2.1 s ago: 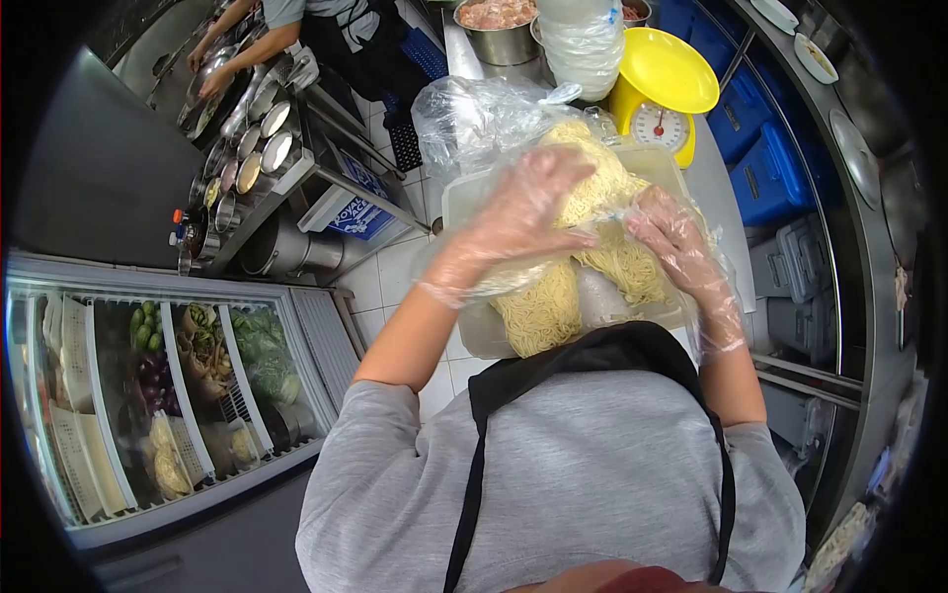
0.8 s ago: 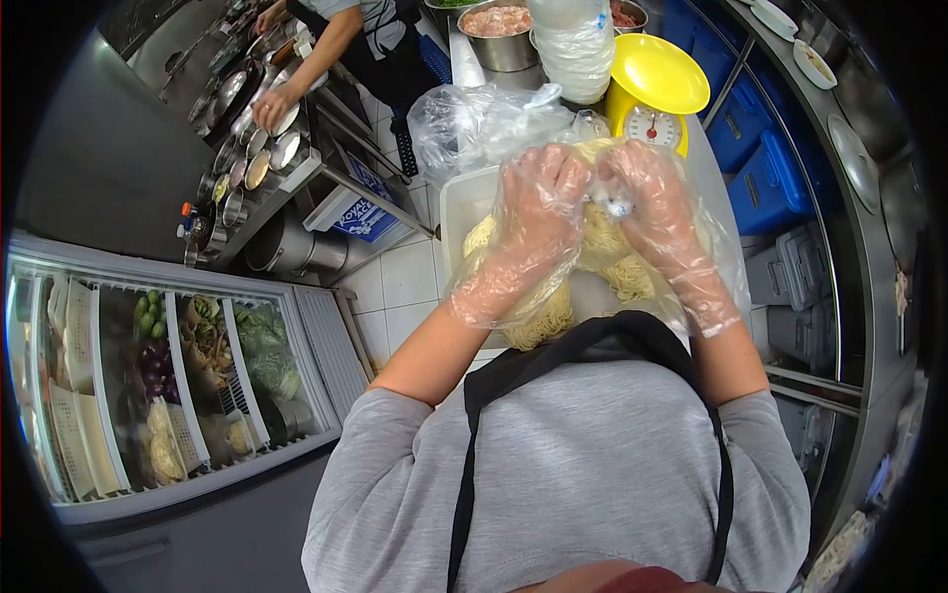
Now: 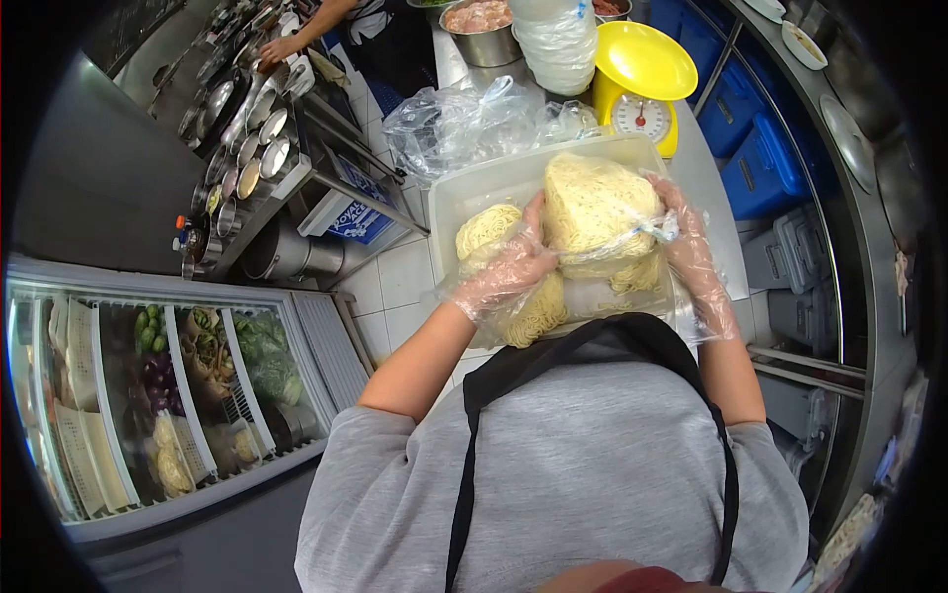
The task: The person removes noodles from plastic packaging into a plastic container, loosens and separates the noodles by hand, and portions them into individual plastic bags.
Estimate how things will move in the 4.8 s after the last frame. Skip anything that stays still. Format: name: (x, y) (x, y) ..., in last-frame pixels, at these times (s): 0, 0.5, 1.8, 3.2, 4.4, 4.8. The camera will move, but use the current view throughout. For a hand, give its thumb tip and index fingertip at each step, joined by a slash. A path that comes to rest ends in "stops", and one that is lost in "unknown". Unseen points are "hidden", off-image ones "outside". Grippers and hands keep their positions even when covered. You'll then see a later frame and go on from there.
block of yellow noodles: (597, 208) (611, 203) (601, 238) (627, 252) (609, 258) (600, 238)
clear plastic noodle wrapper: (610, 230) (617, 223) (602, 229) (633, 205) (618, 226) (600, 256)
left hand: (556, 253)/(547, 192) (527, 223)/(550, 187) (598, 227)/(578, 208) (576, 236)/(561, 220) (603, 267)/(564, 253) (547, 274)/(523, 251)
right hand: (639, 220)/(650, 179) (647, 213)/(647, 176) (616, 231)/(617, 227) (645, 126)/(666, 139) (651, 151)/(649, 152) (638, 259)/(653, 244)

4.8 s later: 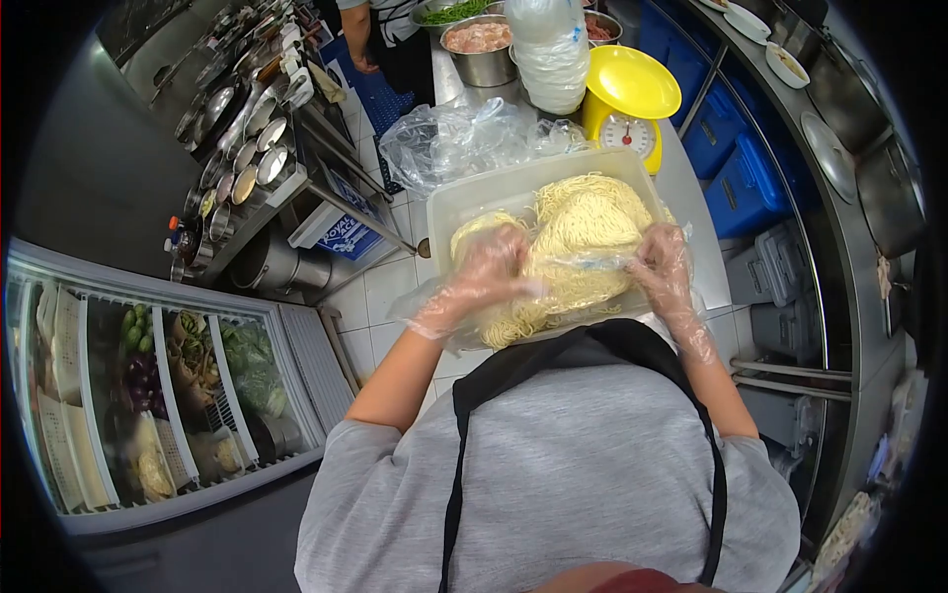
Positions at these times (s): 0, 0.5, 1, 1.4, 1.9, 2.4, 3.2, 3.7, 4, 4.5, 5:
block of yellow noodles: (588, 245) (585, 249) (528, 203) (532, 239) (539, 248) (525, 244) (498, 216) (511, 202) stops
clear plastic noodle wrapper: (588, 261) (587, 263) (554, 204) (527, 188) (528, 186) (504, 153) (555, 196) (591, 142) (689, 173) (685, 208) (695, 173)
bunch of crumpled clear plastic bags: (456, 141) (456, 141) (456, 141) (456, 141) (456, 141) (456, 141) (456, 141) (456, 141) (456, 141) (496, 103) (549, 100)
left hand: (539, 278)/(515, 257) (541, 318)/(526, 254) (463, 172)/(454, 162) (490, 194)/(498, 167) (476, 199)/(475, 186) (454, 175)/(420, 143) (467, 170)/(442, 154) (468, 177)/(420, 130) (486, 152)/(445, 100) (563, 151)/(537, 150) (495, 128)/(496, 106)
right hand: (624, 264)/(638, 250) (628, 264)/(637, 221) (595, 234)/(584, 133) (553, 200)/(551, 175) (546, 183)/(562, 175) (545, 129)/(555, 106) (554, 216)/(550, 198) (586, 189)/(594, 160) (700, 205)/(702, 189) (683, 243)/(692, 236) (693, 217)/(705, 210)

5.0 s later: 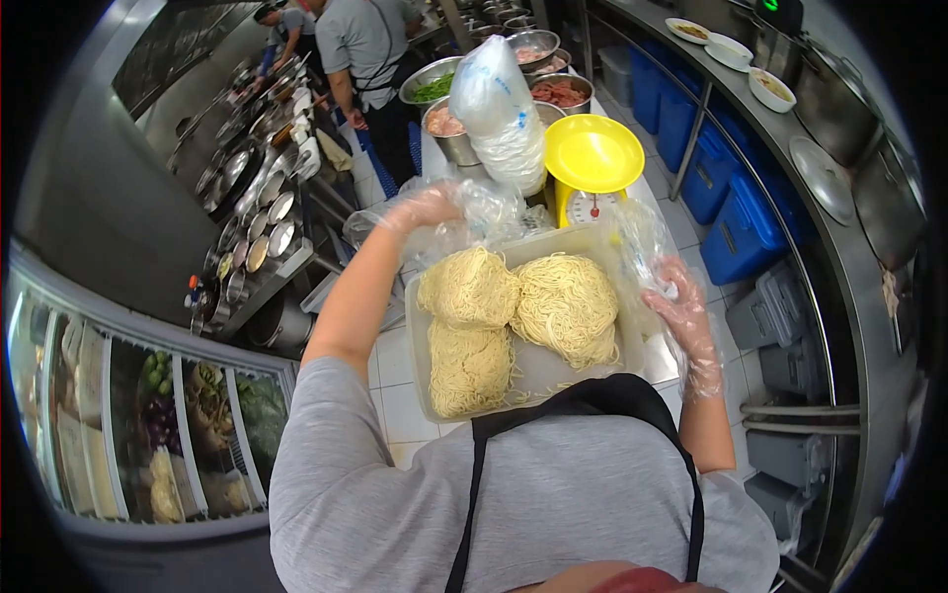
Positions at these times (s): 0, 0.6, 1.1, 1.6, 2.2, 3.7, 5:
clear plastic noodle wrapper: (644, 249) (588, 190) hidden hidden hidden hidden hidden
bunch of crumpled clear plastic bags: (467, 215) (555, 200) (712, 187) (776, 310) (772, 452) (821, 500) hidden
small crumpled clear plastic bag: (535, 219) (535, 219) (535, 219) (535, 219) (688, 269) hidden hidden
left hand: (459, 220)/(462, 195) (573, 236)/(587, 173) (542, 239)/(527, 210) (509, 207)/(501, 203) (648, 263)/(664, 240) (825, 416)/(812, 408) (673, 506)/(660, 504)
right hand: (641, 295)/(657, 285) (542, 220)/(568, 154) (726, 179)/(736, 164) (807, 306)/(816, 293) (809, 458)/(823, 444) (807, 499)/(808, 496) (799, 473)/(804, 473)

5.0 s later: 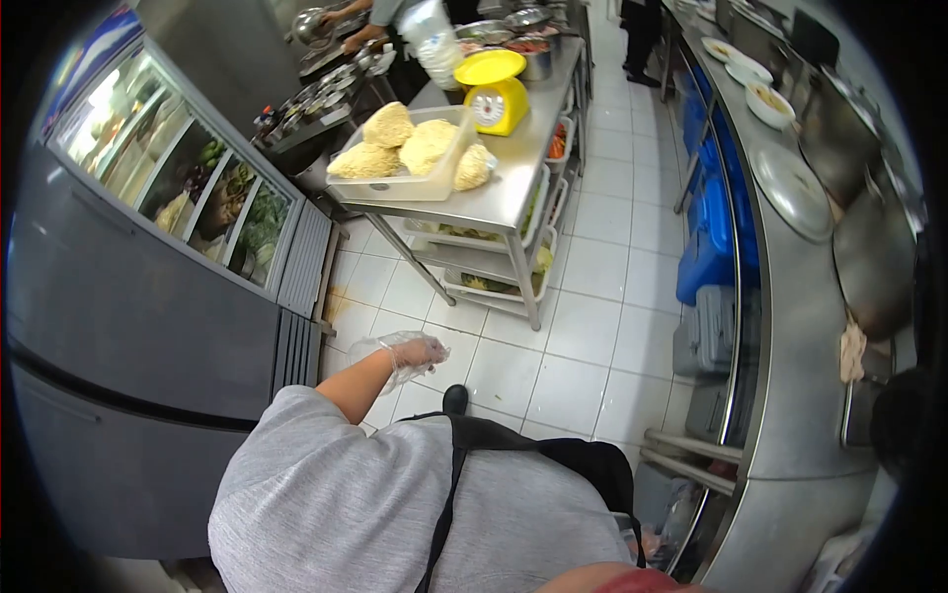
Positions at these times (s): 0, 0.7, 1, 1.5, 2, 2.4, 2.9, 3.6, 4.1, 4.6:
round clump of yellow noodles: (428, 145) (428, 145) (428, 145) (418, 148) (427, 155) (432, 172) (411, 160) stops
stack of plastic bags on a bottle: (432, 42) (432, 42) (432, 42) (432, 42) (432, 42) (432, 42) (431, 63) (443, 71) (420, 74) (412, 79)
left hand: (446, 360)/(442, 357) (346, 322)/(349, 325) (321, 217)/(321, 217) (334, 173)/(333, 174) (343, 158)/(342, 148) (357, 137)/(356, 130) stops
right hand: (653, 514)/(661, 522) (415, 208)/(420, 204) (383, 159)/(389, 150) (411, 151)/(416, 131) (419, 129)/(445, 119) (433, 136)/(456, 141) (409, 45)/(446, 18) (424, 58)/(439, 44) (404, 64)/(419, 46) (530, 71)/(541, 71)

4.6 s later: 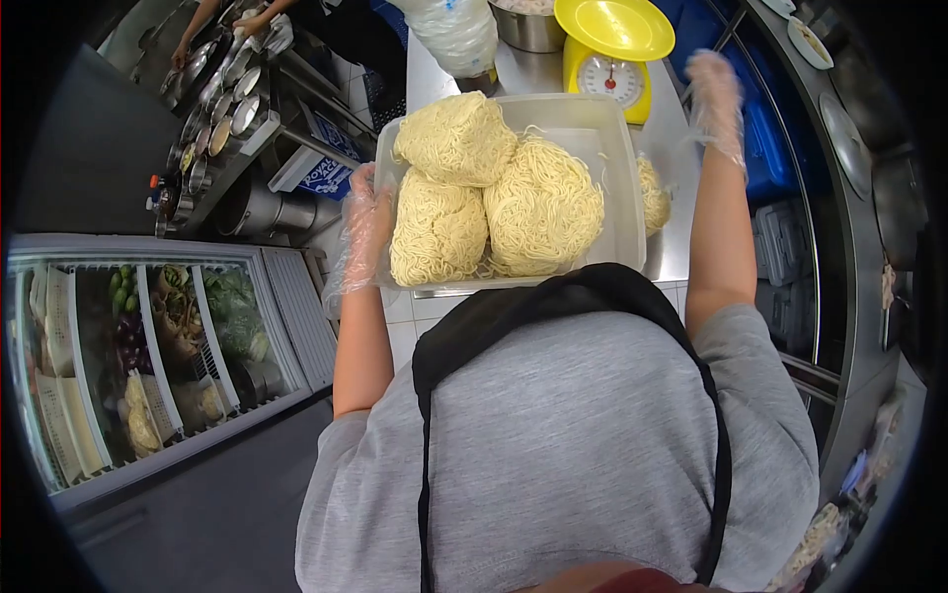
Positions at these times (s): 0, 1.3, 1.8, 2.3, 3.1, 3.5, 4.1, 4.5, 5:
round clump of yellow noodles: (542, 208) (542, 208) (542, 208) (548, 209) (551, 182) (543, 195) (549, 177) (571, 203) (550, 178)
small bagged noodle portion: (652, 196) (652, 196) (659, 172) hidden hidden (671, 181) stops
left hand: (388, 186)/(375, 169) (389, 188)/(380, 169) (372, 181)/(340, 163) (509, 216)/(495, 199) (533, 232)/(513, 184) (553, 211)/(527, 142) (562, 200)/(514, 145) (576, 266)/(554, 149) (568, 206)/(532, 144)
right hand: (710, 52)/(711, 48) (650, 142)/(646, 107) (670, 158)/(660, 134) (538, 149)/(538, 137) (593, 184)/(579, 151) (588, 190)/(572, 166) (565, 223)/(563, 133) (577, 237)/(571, 168) (577, 192)/(559, 146)

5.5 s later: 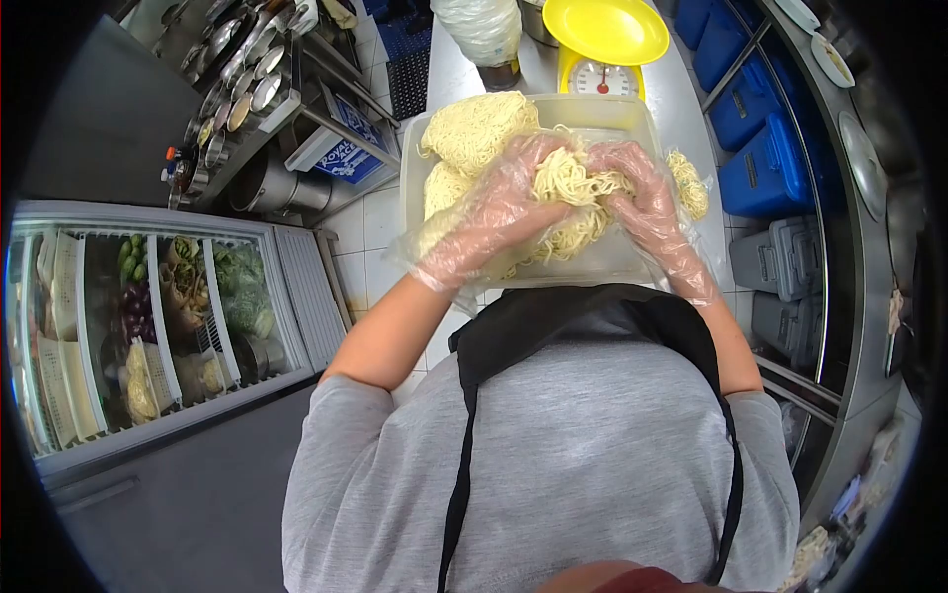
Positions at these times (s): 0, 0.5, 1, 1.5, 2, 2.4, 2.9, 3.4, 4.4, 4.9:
left hand: (575, 202)/(561, 144) (520, 211)/(501, 183) (514, 210)/(492, 182) (534, 216)/(540, 158) (547, 254)/(541, 218) (559, 247)/(556, 202) (562, 191)/(519, 154) (594, 217)/(575, 139) (604, 183)/(588, 135) (582, 177)/(570, 127)
right hand: (601, 192)/(589, 163) (620, 192)/(621, 155) (612, 177)/(623, 125) (572, 193)/(601, 107) (604, 162)/(623, 101) (588, 155)/(607, 98) (556, 236)/(555, 158) (581, 212)/(588, 146) (624, 145)/(614, 145) (595, 188)/(610, 135)

